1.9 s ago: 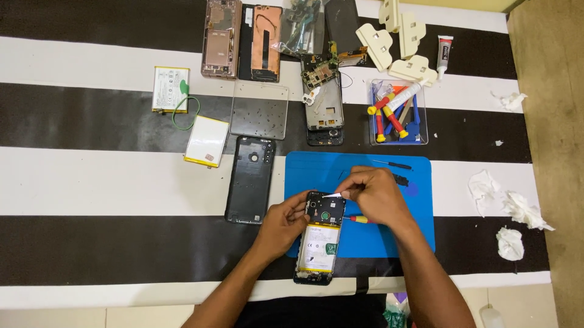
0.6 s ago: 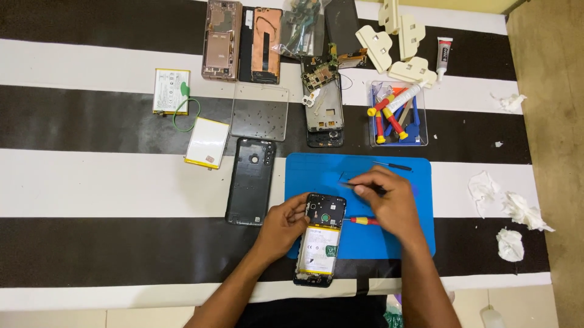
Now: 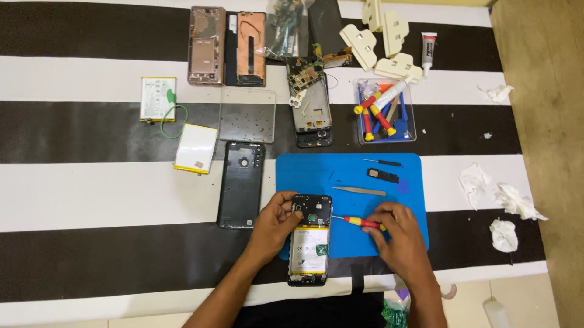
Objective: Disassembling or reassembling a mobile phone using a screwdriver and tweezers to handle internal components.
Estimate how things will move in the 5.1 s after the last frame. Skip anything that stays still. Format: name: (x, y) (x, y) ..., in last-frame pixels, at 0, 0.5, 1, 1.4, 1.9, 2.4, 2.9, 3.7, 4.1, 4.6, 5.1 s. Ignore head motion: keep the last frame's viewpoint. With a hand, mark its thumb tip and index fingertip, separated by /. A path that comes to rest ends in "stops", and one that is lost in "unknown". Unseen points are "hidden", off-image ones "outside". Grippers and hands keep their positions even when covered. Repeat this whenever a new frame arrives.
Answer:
red and yellow screwdriver: (360, 221) (390, 202) (348, 180) (337, 191) (334, 190) (332, 191) (322, 199) (322, 202) (323, 200) (327, 197) (323, 194)
right hand: (364, 230)/(368, 218) (400, 203)/(406, 192) (358, 183)/(368, 160) (340, 193)/(360, 174) (336, 191)/(352, 176) (337, 190)/(350, 177) (317, 204)/(329, 194) (326, 208)/(326, 201) (323, 201)/(325, 195) (318, 204)/(329, 190) (325, 195)/(325, 189)

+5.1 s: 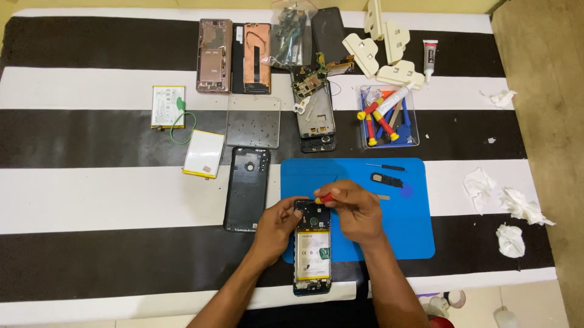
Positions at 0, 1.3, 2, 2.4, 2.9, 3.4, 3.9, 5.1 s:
opened smartphone with white battery: (313, 247) (313, 249) (314, 250) (311, 245) (314, 240) (314, 227) stops
red and yellow screwdriver: (326, 198) (326, 202) (326, 206) (369, 200) (381, 221) (376, 222) (374, 222) (356, 223)
left hand: (299, 211)/(307, 199) (298, 213)/(305, 201) (301, 213)/(308, 200) (297, 210)/(305, 194) (297, 216)/(304, 190) (308, 225)/(288, 178) (306, 225)/(292, 179) (306, 227)/(293, 182)
right hand: (328, 199)/(328, 193) (329, 202)/(333, 195) (328, 202)/(330, 204) (370, 201)/(397, 195) (386, 217)/(404, 202) (383, 217)/(402, 202) (378, 216)/(396, 202) (364, 215)/(373, 199)

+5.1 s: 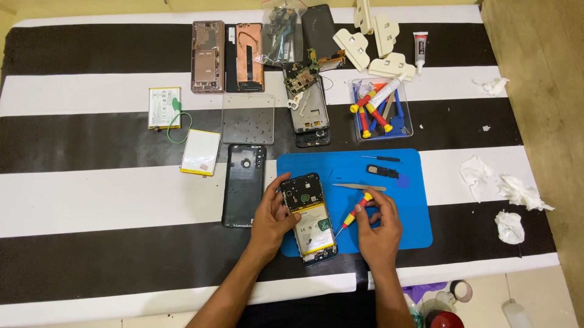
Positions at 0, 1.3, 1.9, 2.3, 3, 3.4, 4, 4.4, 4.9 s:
opened smartphone with white battery: (309, 219) (310, 218) (310, 217) (311, 216) (310, 217) (312, 216) (308, 211) (296, 221) (282, 222)
red and yellow screwdriver: (353, 214) (355, 211) (355, 202) (361, 192) (359, 199) (358, 204) (312, 180) stops
metal tweezers: (360, 187) (360, 187) (360, 187) (360, 187) (360, 187) (364, 182) (362, 173) stops
left hand: (303, 219)/(288, 175) (303, 216)/(289, 174) (304, 213)/(291, 176) (304, 213)/(291, 177) (299, 212)/(287, 174) (300, 214)/(285, 172) (283, 206)/(268, 175) (271, 197)/(275, 166) (257, 187)/(278, 167)
right hand: (360, 206)/(369, 189) (355, 205)/(362, 190) (354, 206)/(362, 189) (354, 205)/(361, 189) (355, 205)/(362, 189) (354, 208)/(363, 187) (338, 246)/(342, 216) (326, 266)/(321, 242) (296, 269)/(294, 245)

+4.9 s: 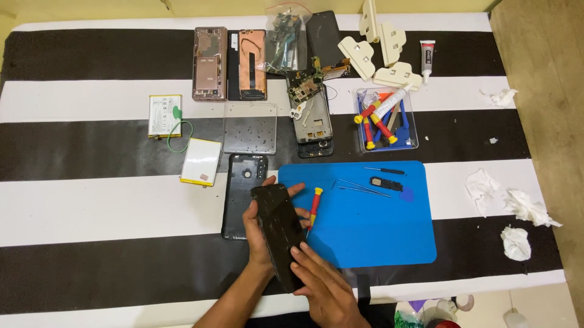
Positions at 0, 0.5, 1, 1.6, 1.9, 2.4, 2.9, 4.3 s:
opened smartphone with white battery: (281, 237) (290, 234) (284, 235) (288, 238) (284, 235) (286, 240) (294, 247) (291, 232)
left hand: (255, 200)/(277, 179) (259, 201)/(273, 174) (266, 205)/(277, 181) (283, 213)/(271, 190) (279, 216)/(262, 194) (277, 228)/(278, 196) (279, 215)/(302, 198) (273, 190)/(283, 182)
right hand: (295, 285)/(292, 263) (321, 269)/(310, 256) (298, 286)/(292, 263) (318, 270)/(309, 260) (312, 270)/(314, 253) (329, 299)/(324, 246) (312, 263)/(307, 252) (301, 291)/(306, 250)

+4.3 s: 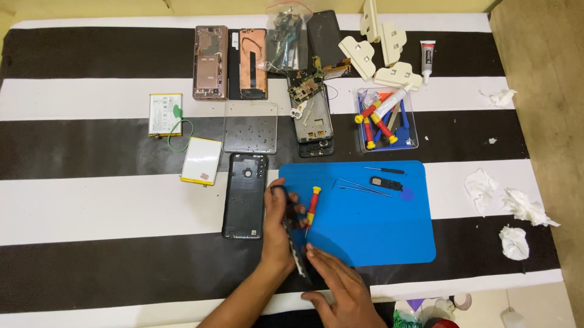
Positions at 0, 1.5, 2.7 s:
opened smartphone with white battery: (293, 232) (322, 222) (316, 220)
left hand: (276, 190)/(285, 182) (313, 234)/(280, 182) (317, 198)/(284, 164)
right hand: (303, 290)/(308, 250) (337, 253)/(338, 230) (323, 251)/(330, 233)

